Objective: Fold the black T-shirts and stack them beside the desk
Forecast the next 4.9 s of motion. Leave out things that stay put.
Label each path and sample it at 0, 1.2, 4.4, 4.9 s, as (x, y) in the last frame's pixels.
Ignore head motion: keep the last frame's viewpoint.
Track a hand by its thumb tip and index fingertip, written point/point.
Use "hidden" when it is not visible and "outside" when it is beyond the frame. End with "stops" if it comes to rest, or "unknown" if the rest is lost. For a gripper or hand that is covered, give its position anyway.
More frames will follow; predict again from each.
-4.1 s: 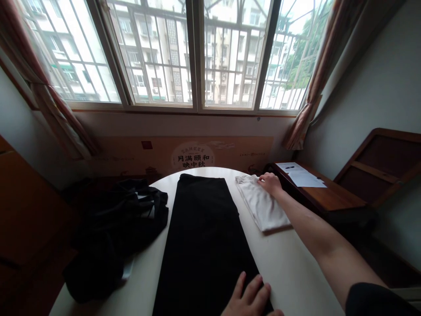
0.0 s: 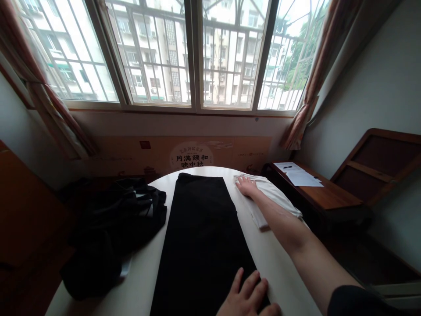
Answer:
plain black T-shirt: (203, 248) outside outside (215, 291)
left hand: outside/(280, 304) outside unknown
right hand: (236, 183)/(238, 178) outside outside (241, 209)/(242, 210)

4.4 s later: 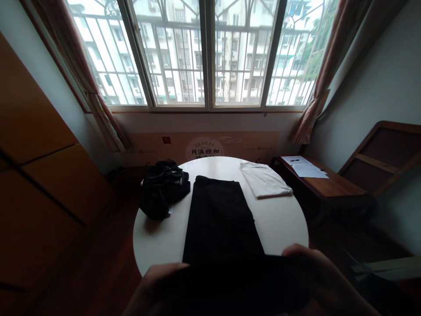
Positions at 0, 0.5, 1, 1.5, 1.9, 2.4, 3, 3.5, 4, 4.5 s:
plain black T-shirt: (224, 246) (222, 216) (220, 213) (217, 207) stops
left hand: (183, 266)/(191, 271) (201, 175)/(200, 181) (201, 181)/(200, 183) (200, 173)/(199, 173) (210, 211)/(210, 200) (219, 235)/(223, 213) (218, 198)/(216, 190) (206, 186)/(202, 178) (201, 196)/(199, 184) (200, 190)/(201, 185)
right hand: (290, 269)/(280, 263) (240, 176)/(241, 179) (234, 180)/(234, 172) (218, 220)/(213, 203) (220, 213)/(218, 204) (215, 197)/(214, 190) (222, 185)/(223, 176) (228, 192)/(231, 182) (233, 197)/(234, 184) (237, 196)/(240, 185)

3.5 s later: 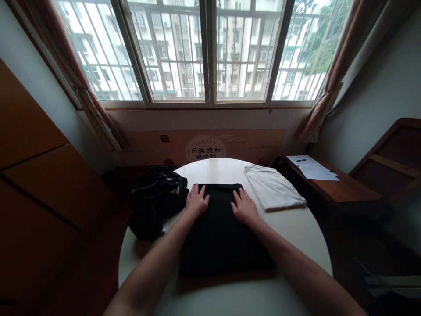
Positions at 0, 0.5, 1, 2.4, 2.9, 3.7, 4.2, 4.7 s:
plain black T-shirt: (222, 226) (222, 228) (222, 228) (262, 202) (275, 181) (274, 188) stops
left hand: (207, 196)/(203, 186) (201, 208)/(199, 194) (201, 203)/(201, 196) (232, 171)/(231, 158) (254, 158)/(251, 152) (255, 177)/(253, 171) (253, 163)/(251, 162) (249, 168)/(246, 161)
right hand: (233, 204)/(235, 192) (238, 211)/(239, 194) (244, 211)/(246, 196) (296, 213)/(286, 190) (307, 188)/(299, 174) (299, 189)/(295, 179) (298, 188)/(295, 178) (297, 186)/(297, 178)

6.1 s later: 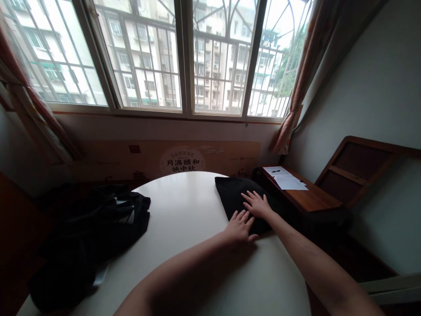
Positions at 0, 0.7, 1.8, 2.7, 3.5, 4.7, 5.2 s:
black Nike T-shirt: (99, 230) (99, 230) (99, 230) (105, 230) (162, 283) (173, 292) (179, 299)
left hand: (259, 239)/(255, 218) (252, 287)/(248, 250) (177, 247)/(178, 248) (104, 228)/(99, 215) outside (169, 245)/(167, 226) (156, 274)/(169, 259)
right hand: (245, 202)/(242, 192) (221, 197)/(222, 189) (196, 232)/(194, 222) (193, 242)/(189, 237) (201, 230)/(201, 233) unknown

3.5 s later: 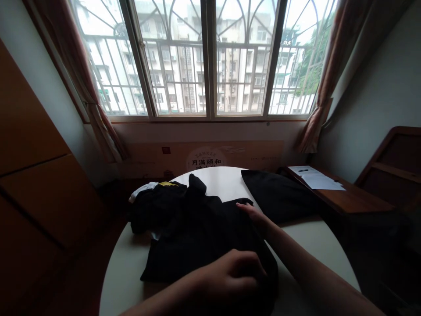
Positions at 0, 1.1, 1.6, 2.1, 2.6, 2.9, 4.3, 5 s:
black Nike T-shirt: (207, 241) (213, 258) (220, 259) (220, 255) (222, 261) (221, 256) (221, 249) (221, 250)
left hand: (265, 298)/(271, 290) (210, 215)/(205, 202) (208, 224)/(216, 217) (210, 207)/(214, 204) (225, 219)/(224, 222) (198, 195)/(205, 199) (156, 185)/(165, 177) (153, 186)/(162, 178)

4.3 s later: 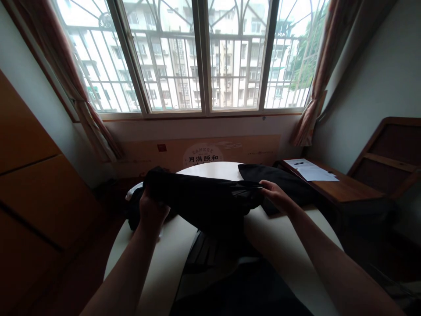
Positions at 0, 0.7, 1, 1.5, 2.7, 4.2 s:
black Nike T-shirt: (220, 241) (220, 242) (221, 243) (221, 244) (222, 221) (220, 224)
left hand: (152, 181)/(161, 173) (149, 183)/(158, 174) (168, 185)/(171, 183) (188, 202)/(188, 185) (187, 150)/(183, 145) (211, 263)/(221, 251)
right hand: (256, 190)/(259, 192) (263, 180)/(262, 183) (256, 198)/(251, 189) (261, 192)/(253, 185) (251, 157)/(247, 151) (265, 279)/(245, 234)

